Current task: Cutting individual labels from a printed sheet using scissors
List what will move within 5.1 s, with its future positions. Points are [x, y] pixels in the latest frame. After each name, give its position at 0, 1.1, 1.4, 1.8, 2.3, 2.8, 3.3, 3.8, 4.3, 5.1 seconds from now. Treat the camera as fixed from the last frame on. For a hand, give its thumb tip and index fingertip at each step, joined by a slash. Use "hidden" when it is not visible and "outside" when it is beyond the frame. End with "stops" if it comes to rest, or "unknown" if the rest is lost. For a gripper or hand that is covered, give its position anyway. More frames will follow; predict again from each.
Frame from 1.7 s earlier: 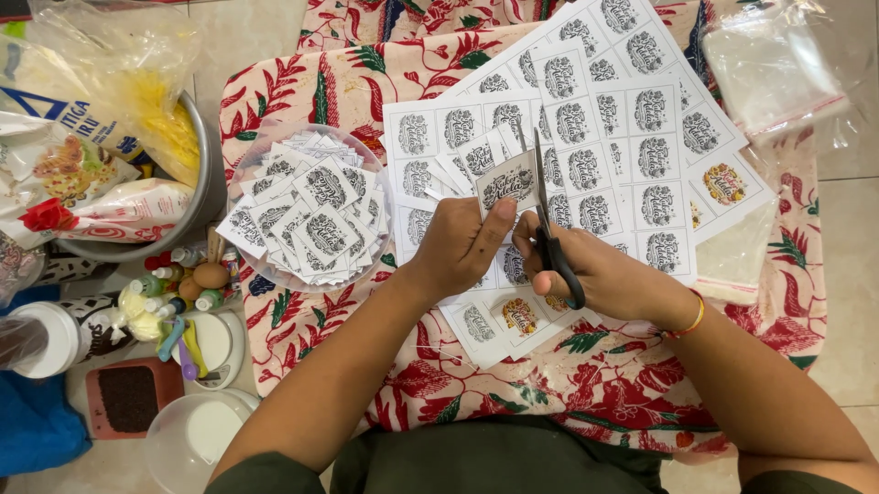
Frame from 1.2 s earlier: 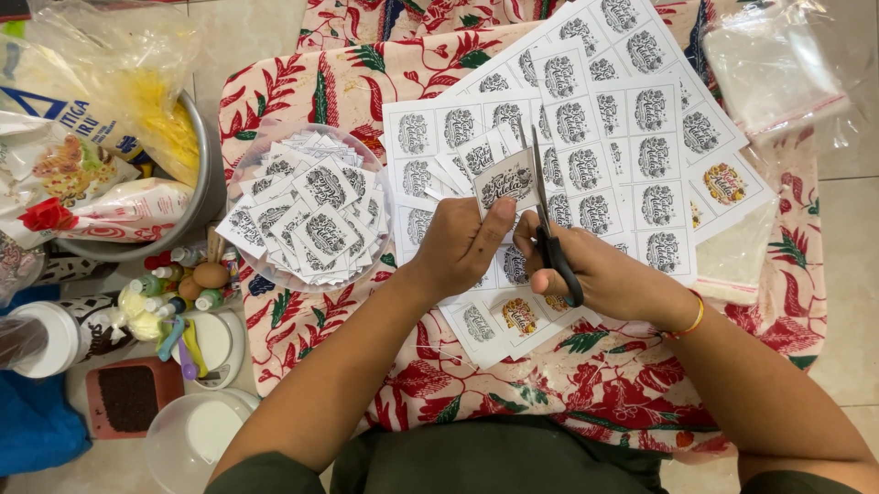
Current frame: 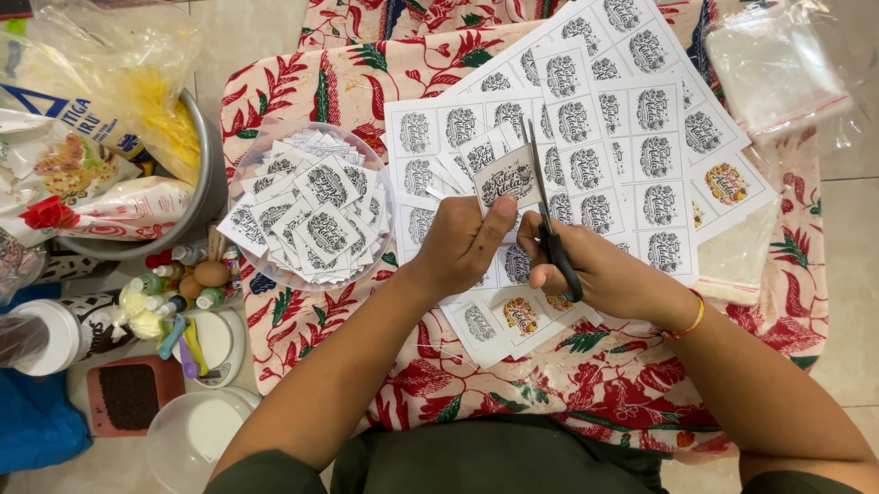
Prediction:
black-handled scissors: [545, 220] [546, 216] [604, 187] [617, 190] [621, 186] [562, 216] [554, 221] stops
black-and-white paper label: [505, 182] [505, 181] [520, 191] [532, 210] [523, 200] [507, 188] [506, 188] [510, 191] stops
left hand: [502, 202]/[496, 251] [502, 201]/[493, 252] [521, 205]/[493, 255] [532, 219]/[495, 257] [522, 211]/[483, 260] [509, 204]/[467, 253] [507, 203]/[466, 252] [511, 204]/[470, 253] stops
right hand: [527, 276]/[513, 253] [520, 277]/[529, 272] [554, 231]/[549, 208] [553, 208]/[555, 204] [584, 232]/[568, 188] [540, 275]/[533, 260] [535, 284]/[529, 261] [537, 283]/[526, 252] [541, 286]/[526, 251] [557, 295]/[548, 274]

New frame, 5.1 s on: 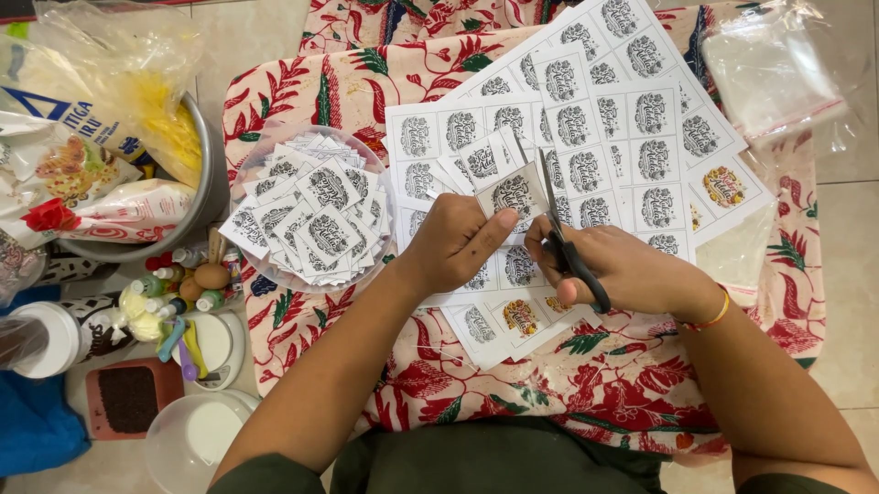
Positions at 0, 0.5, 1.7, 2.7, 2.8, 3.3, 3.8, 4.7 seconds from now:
right hand: [557, 297]/[548, 276] [555, 296]/[533, 259] [555, 295]/[542, 268] [556, 298]/[542, 269] [558, 297]/[542, 267] [559, 296]/[531, 256] [551, 292]/[527, 251] [546, 292]/[535, 262]

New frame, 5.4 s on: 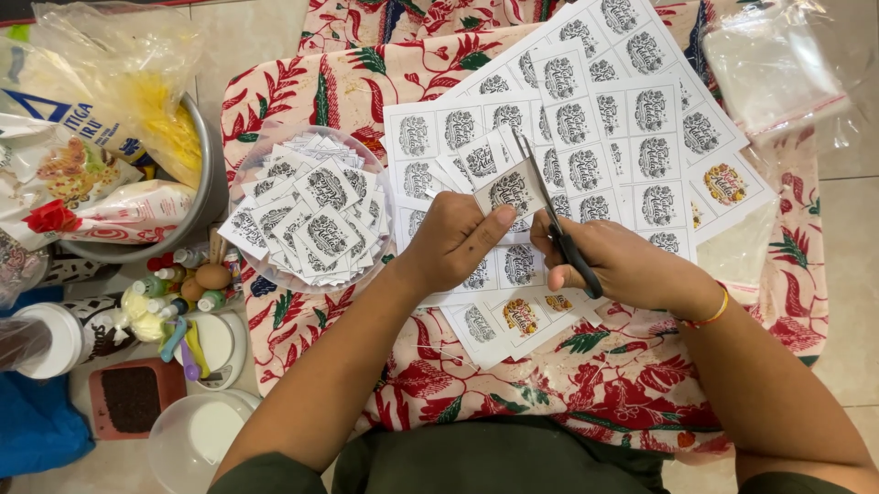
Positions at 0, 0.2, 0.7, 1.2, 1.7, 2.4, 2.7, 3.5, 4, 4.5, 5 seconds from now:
black-handled scissors: [554, 220] [553, 219] [554, 218] [553, 217] [554, 217] [554, 216] [557, 215] [633, 197] [585, 214] [559, 223] [559, 223]
black-and-white paper label: [510, 193] [509, 193] [508, 192] [506, 191] [505, 189] [504, 189] [504, 190] [532, 215] [520, 187] stops
right hand: [542, 287]/[542, 264] [544, 285]/[544, 263] [541, 284]/[551, 264] [538, 282]/[552, 267] [538, 277]/[557, 267] [535, 277]/[557, 271] [535, 272]/[553, 269] [555, 225]/[559, 223] [578, 268]/[540, 220] [551, 293]/[536, 261] [548, 293]/[542, 267]

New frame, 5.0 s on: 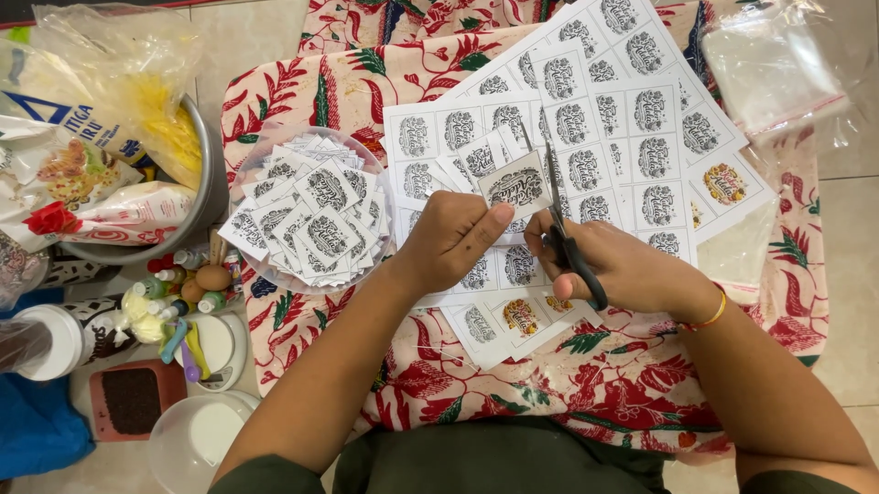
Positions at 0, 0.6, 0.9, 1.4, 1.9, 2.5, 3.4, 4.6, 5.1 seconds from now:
black-handled scissors: [559, 224] [559, 221] [559, 220] [559, 218] [559, 219] [558, 216] [559, 216] [613, 193] [560, 219]
right hand: [548, 293]/[542, 268] [546, 290]/[538, 268] [545, 289]/[539, 267] [543, 286]/[543, 267] [543, 284]/[546, 266] [540, 283]/[546, 265] [535, 277]/[553, 270] [567, 240]/[550, 200] [548, 290]/[533, 255]

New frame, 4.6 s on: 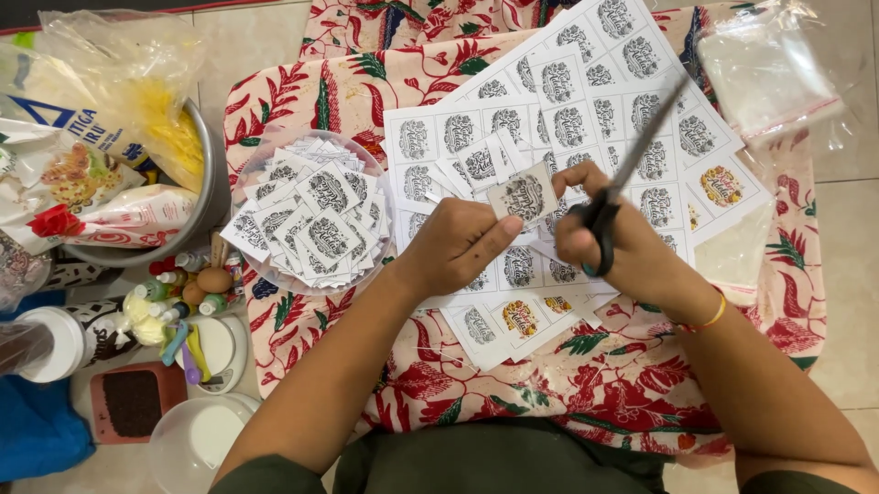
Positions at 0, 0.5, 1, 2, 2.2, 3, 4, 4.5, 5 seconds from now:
black-handled scissors: [611, 195] [559, 221] stops
right hand: [566, 241]/[549, 202] [547, 291]/[532, 257] [548, 294]/[533, 259] [547, 290]/[535, 262] [547, 289]/[535, 261] [547, 288]/[540, 264] [547, 283]/[544, 264] [548, 281]/[556, 268] [546, 281]/[558, 272]

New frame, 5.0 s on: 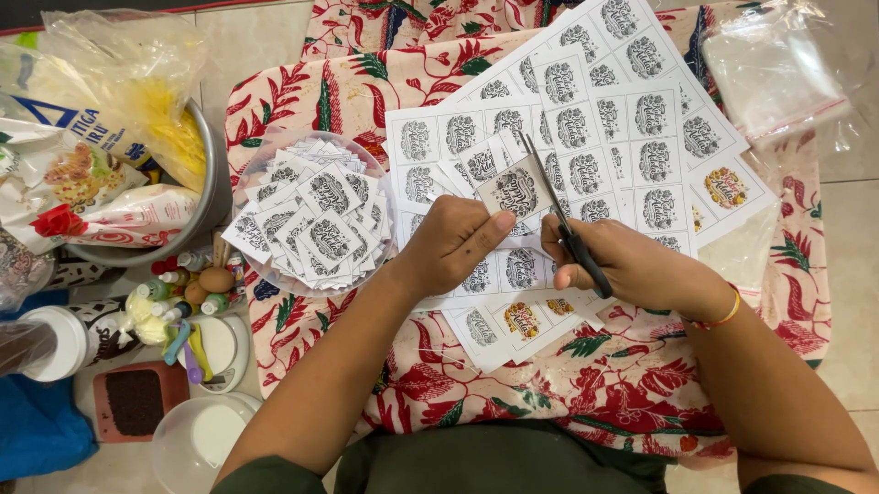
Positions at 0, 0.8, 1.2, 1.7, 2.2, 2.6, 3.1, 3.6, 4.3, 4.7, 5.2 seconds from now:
black-handled scissors: [562, 218] [562, 218] [561, 218] [562, 217] [583, 196] [651, 139] [595, 132] [556, 147] [490, 147] [501, 139] [580, 139]
black-and-white paper label: [515, 192] [515, 192] [514, 192] [514, 190] [515, 192] [376, 155] [275, 206] [323, 268] stops
black-and-white paper label: [481, 166] [481, 166] [481, 166] [481, 166] [481, 166] [481, 166] [481, 166] [481, 166] [481, 166] [486, 172] [518, 183]
left hand: [509, 211]/[476, 258] [509, 210]/[478, 257] [508, 211]/[478, 260] [509, 211]/[479, 257] [508, 210]/[480, 258] [386, 194]/[356, 269] [282, 221]/[266, 279] [520, 262]/[505, 273] [549, 269]/[513, 285] [549, 270]/[511, 287] [548, 269]/[504, 287]
right hand: [547, 284]/[559, 274] [545, 282]/[557, 275] [548, 282]/[544, 262] [544, 277]/[539, 260] [557, 253]/[547, 234] [560, 183]/[602, 150] [559, 177]/[603, 147] [528, 210]/[556, 174] [494, 184]/[506, 130] [514, 161]/[513, 129] [553, 171]/[586, 140]

